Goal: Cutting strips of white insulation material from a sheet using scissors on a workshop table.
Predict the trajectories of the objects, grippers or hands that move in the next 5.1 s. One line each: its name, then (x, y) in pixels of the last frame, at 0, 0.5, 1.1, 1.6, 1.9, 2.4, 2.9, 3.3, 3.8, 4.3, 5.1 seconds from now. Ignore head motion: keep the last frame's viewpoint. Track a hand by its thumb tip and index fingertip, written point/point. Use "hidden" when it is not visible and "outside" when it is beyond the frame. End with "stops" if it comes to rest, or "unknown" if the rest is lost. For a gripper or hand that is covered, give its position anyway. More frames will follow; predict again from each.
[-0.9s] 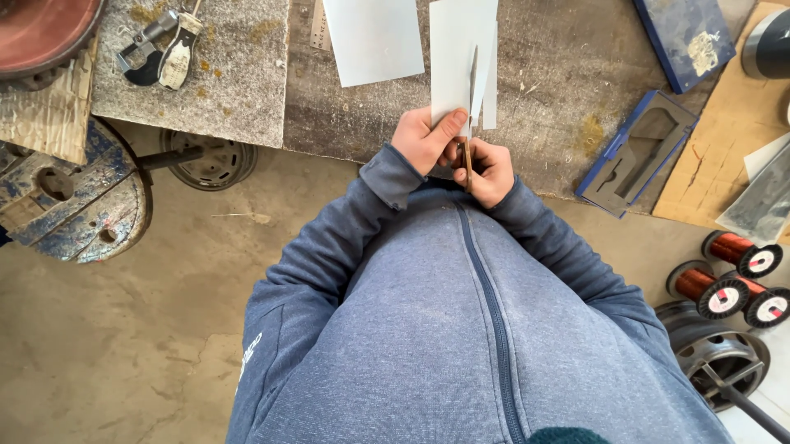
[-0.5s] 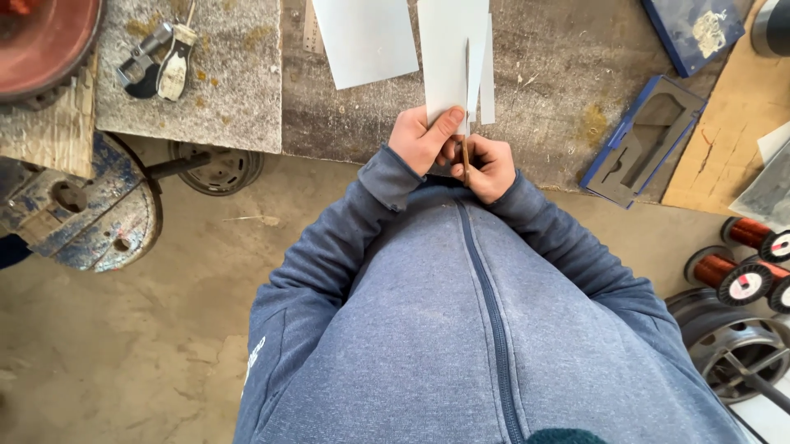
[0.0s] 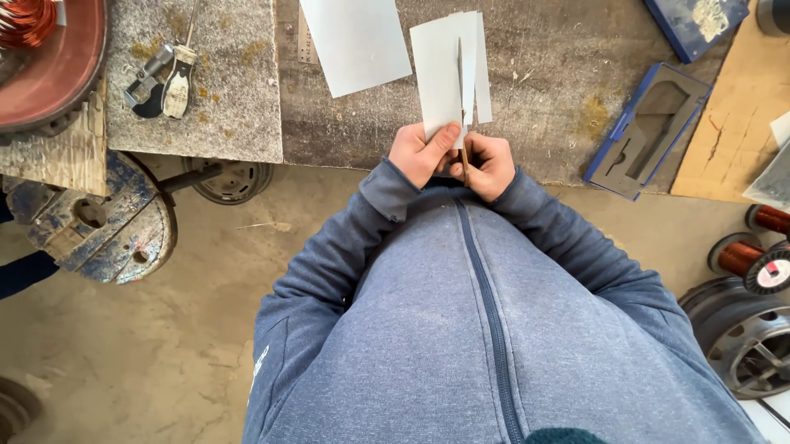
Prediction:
metal scissors with brass handles: (463, 121) (463, 121) (462, 119) (468, 115) (480, 89) (482, 66) (445, 111) (453, 119) stops
narrow white insulation sheet: (439, 76) (439, 81) (438, 91) (447, 98) (444, 106) (446, 97) (382, 4) (432, 15) (438, 35) stops
left hand: (452, 129)/(457, 146) (453, 131)/(456, 151) (452, 140)/(460, 154) (453, 147)/(460, 159) (453, 157)/(456, 155) (439, 147)/(446, 128) (401, 63)/(411, 63) (439, 79)/(434, 93) (440, 78)/(432, 100) (440, 82)/(434, 101) (440, 88)/(438, 103)
right hand: (454, 163)/(462, 163) (452, 161)/(457, 161) (451, 158)/(461, 159) (456, 147)/(461, 153) (462, 147)/(463, 140) (462, 121)/(466, 115) (443, 158)/(444, 150) (447, 167)/(450, 151) (444, 168)/(448, 153) stops

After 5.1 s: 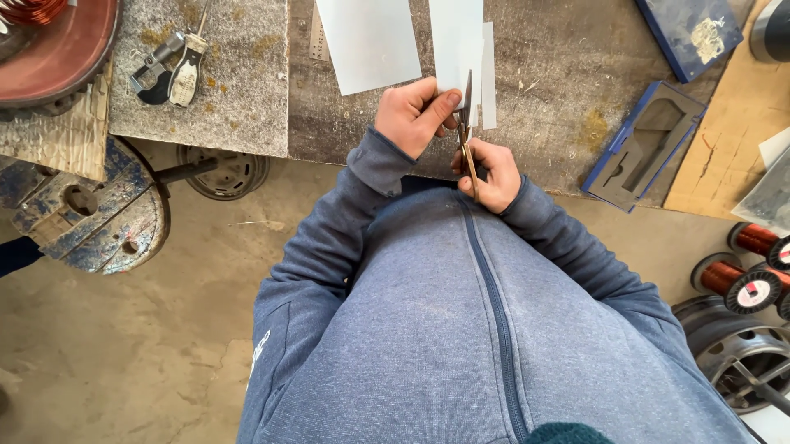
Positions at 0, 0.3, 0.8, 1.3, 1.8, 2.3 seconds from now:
narrow white insulation sheet: (457, 47) (458, 42) (457, 39) (465, 53) (455, 58) (463, 65)
left hand: (457, 94)/(453, 109) (457, 94)/(453, 109) (457, 97)/(453, 111) (462, 114)/(466, 120) (458, 119)/(459, 129) (462, 129)/(465, 139)

